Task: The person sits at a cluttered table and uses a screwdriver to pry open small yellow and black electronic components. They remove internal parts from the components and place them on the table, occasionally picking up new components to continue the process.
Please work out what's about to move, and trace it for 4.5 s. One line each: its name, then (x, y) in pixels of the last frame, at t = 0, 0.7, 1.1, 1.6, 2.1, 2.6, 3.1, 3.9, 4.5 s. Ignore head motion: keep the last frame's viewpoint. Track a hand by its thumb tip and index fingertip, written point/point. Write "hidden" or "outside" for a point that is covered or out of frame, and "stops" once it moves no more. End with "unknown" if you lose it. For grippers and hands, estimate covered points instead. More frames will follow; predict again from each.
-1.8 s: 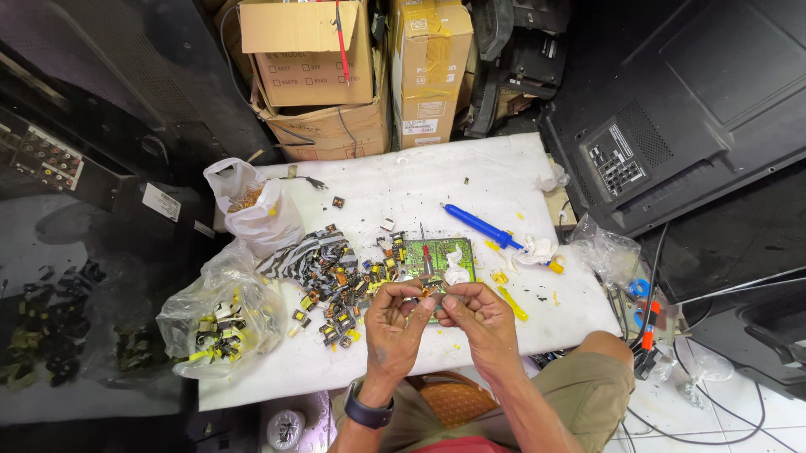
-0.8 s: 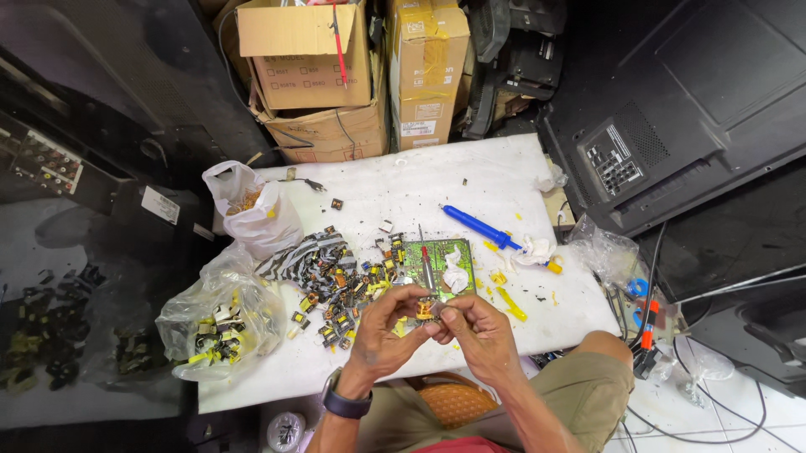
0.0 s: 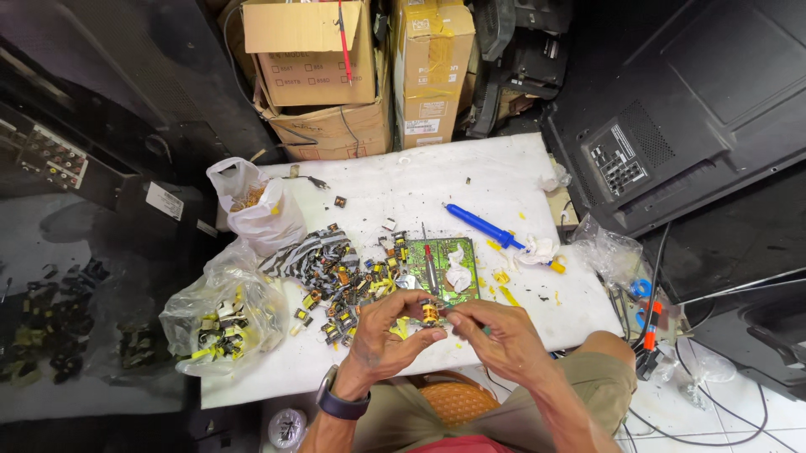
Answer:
small copper-wound transformer: (429, 312) (427, 300) (433, 302) (436, 304) (438, 301) (441, 304) (438, 300) (443, 277) (451, 275)
left hand: (442, 332)/(430, 300) (438, 312)/(422, 287) (441, 315)/(432, 291) (440, 315)/(435, 294) (443, 310)/(438, 287) (443, 316)/(439, 296) (443, 316)/(440, 291) (448, 293)/(445, 273) (453, 285)/(448, 266)
right hand: (451, 320)/(449, 327) (465, 305)/(454, 281) (450, 301)/(444, 300) (450, 298)/(446, 298) (453, 300)/(452, 299) (455, 300)/(451, 294) (454, 297)/(454, 303) (463, 282)/(464, 284) (467, 277)/(465, 281)

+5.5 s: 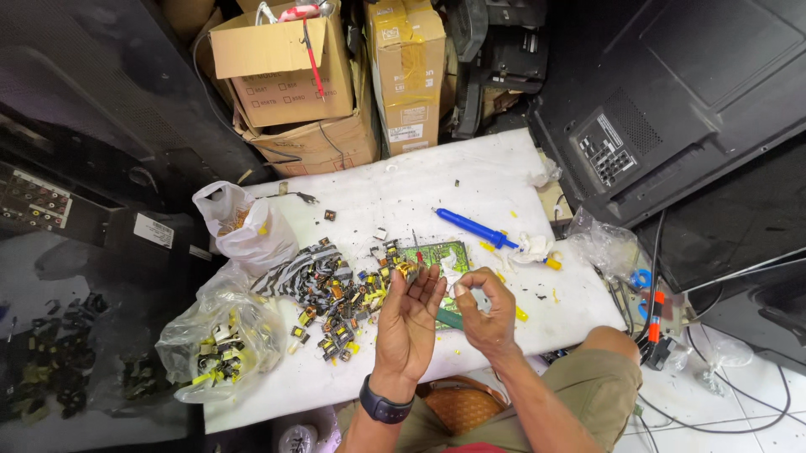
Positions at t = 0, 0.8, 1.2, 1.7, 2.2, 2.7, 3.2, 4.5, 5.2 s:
small yellow-taped black transformer: hidden (371, 257) (400, 276) (417, 287) (427, 287) (418, 315) (433, 313) (431, 296) (435, 299)
left hand: (396, 275)/(409, 278) (365, 266)/(372, 247) (390, 283)/(401, 261) (410, 292)/(409, 270) (411, 297)/(414, 289) (404, 297)/(403, 285) (372, 287)/(373, 277) (391, 310)/(419, 328) (417, 310)/(420, 316)
right hand: (461, 287)/(460, 288) (448, 301)/(450, 286) (458, 291)/(458, 274) (413, 311)/(420, 269) (443, 286)/(425, 283) (426, 307)/(418, 303) (442, 308)/(435, 301) (434, 312)/(441, 304) (440, 310)/(440, 311)

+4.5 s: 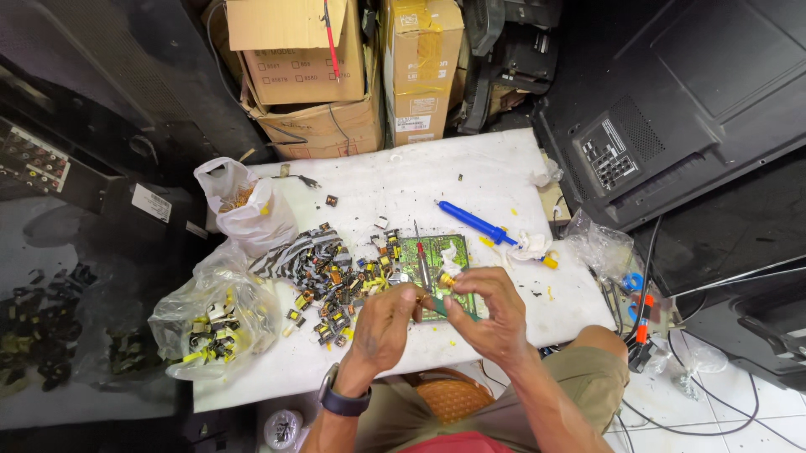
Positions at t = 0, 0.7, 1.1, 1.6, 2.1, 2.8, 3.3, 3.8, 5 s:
small yellow-taped black transformer: (447, 281) (449, 285) (434, 295) (432, 293) (432, 296) (444, 287) (445, 312) (459, 291) (457, 304)
left hand: (409, 291)/(432, 312) (432, 294)/(433, 301) (427, 286)/(429, 294) (416, 296)/(411, 301) (400, 281)/(398, 298) (404, 293)/(401, 301) (416, 288)/(404, 308) (373, 289)/(399, 285) (429, 290)/(428, 297)
right hand: (449, 297)/(458, 289) (453, 296)/(454, 296) (437, 304)/(430, 272) (429, 304)/(434, 266) (439, 296)/(432, 270) (432, 301)/(446, 280) (439, 320)/(443, 306) (464, 296)/(475, 289) (468, 302)/(471, 300)

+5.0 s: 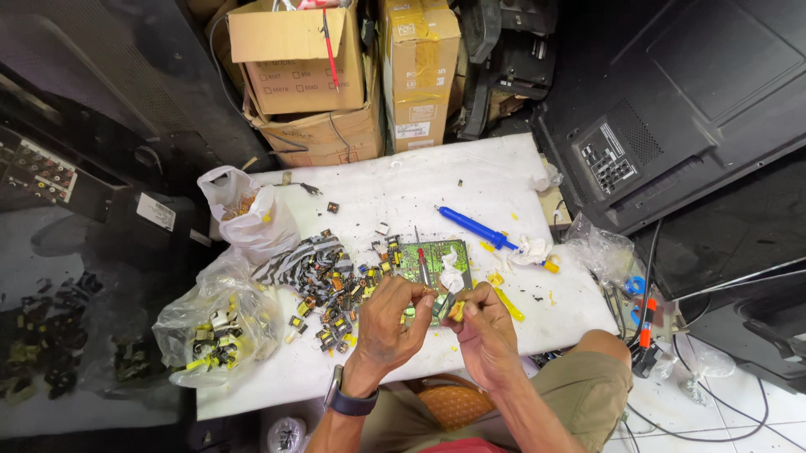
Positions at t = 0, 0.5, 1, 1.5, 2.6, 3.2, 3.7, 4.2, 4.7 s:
small yellow-taped black transformer: (456, 308) (471, 273) (484, 309) (472, 271) (468, 302) (454, 309) (510, 280) (506, 254) (468, 270)
left hand: (428, 294)/(426, 302) (427, 306)/(426, 308) (425, 305)/(400, 325) (398, 294)/(398, 324) (383, 285)/(392, 266) (375, 293)/(390, 303) (355, 300)/(376, 310) (325, 288)/(339, 293) (409, 275)/(421, 254)
right hand: (466, 306)/(470, 305) (473, 278)/(488, 277) (493, 299)/(495, 303) (469, 275)/(485, 272) (464, 316)/(489, 305) (461, 316)/(475, 307) (520, 284)/(512, 276) (520, 255)/(507, 260) (482, 270)/(481, 275)

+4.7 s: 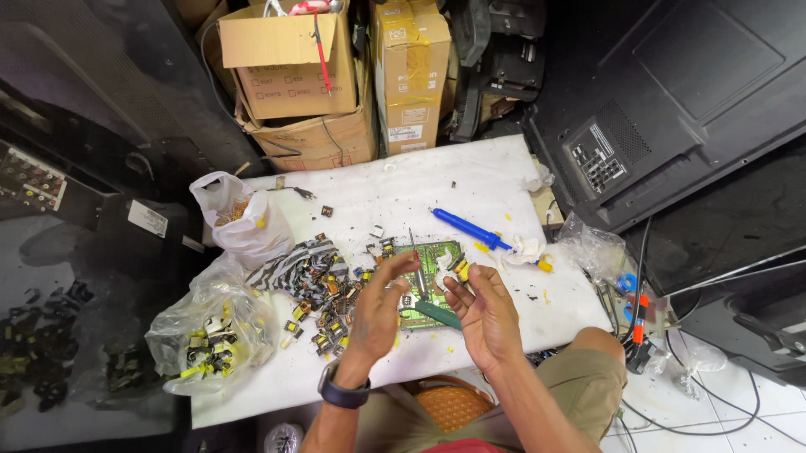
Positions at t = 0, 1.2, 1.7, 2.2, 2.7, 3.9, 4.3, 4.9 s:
small yellow-taped black transformer: (461, 271) (453, 276) (452, 272) (448, 271) (443, 276) (447, 282) (446, 286) (457, 285)
left hand: (403, 277)/(414, 255) (430, 293)/(411, 317) (436, 282)/(438, 266) (441, 280)/(441, 267) (433, 280)/(434, 279) (437, 303)/(445, 289) (448, 306)/(445, 296) (415, 301)/(427, 302)
right hand: (475, 270)/(474, 275) (462, 277)/(457, 273) (463, 276)/(468, 276) (457, 279)/(466, 278) (454, 283)/(461, 280) (460, 278)/(444, 274) (454, 286)/(454, 285) (462, 286)/(464, 283)

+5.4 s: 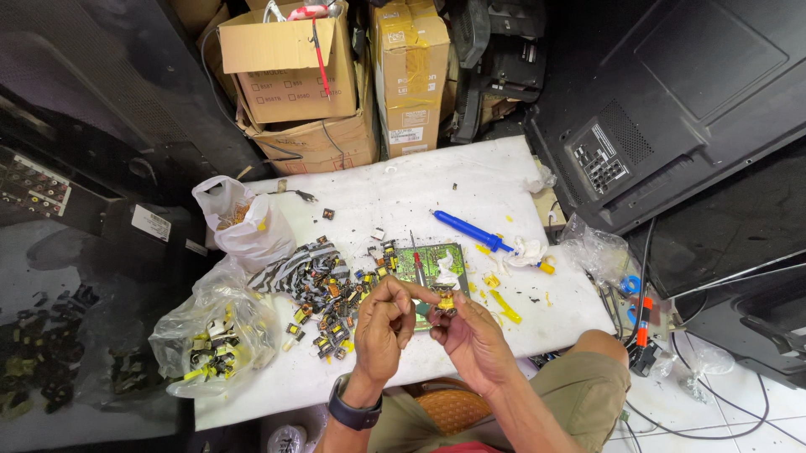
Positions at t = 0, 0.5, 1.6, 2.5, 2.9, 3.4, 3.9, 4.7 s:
small yellow-taped black transformer: (445, 302) (443, 296) (433, 315) (415, 327) (405, 318) (417, 310) (432, 326) (432, 315)
left hand: (402, 303)/(402, 313) (402, 297)/(412, 308) (416, 304)/(384, 327) (389, 315)/(357, 333) (396, 301)/(357, 324) (421, 314)/(380, 345) (390, 294)/(363, 323) (376, 302)/(362, 325)
right hand: (456, 295)/(454, 302) (456, 288)/(436, 297) (444, 311)/(437, 287) (456, 312)/(458, 296) (408, 342)/(413, 307) (413, 320)/(411, 310) (436, 332)/(430, 309) (435, 322)/(428, 303)

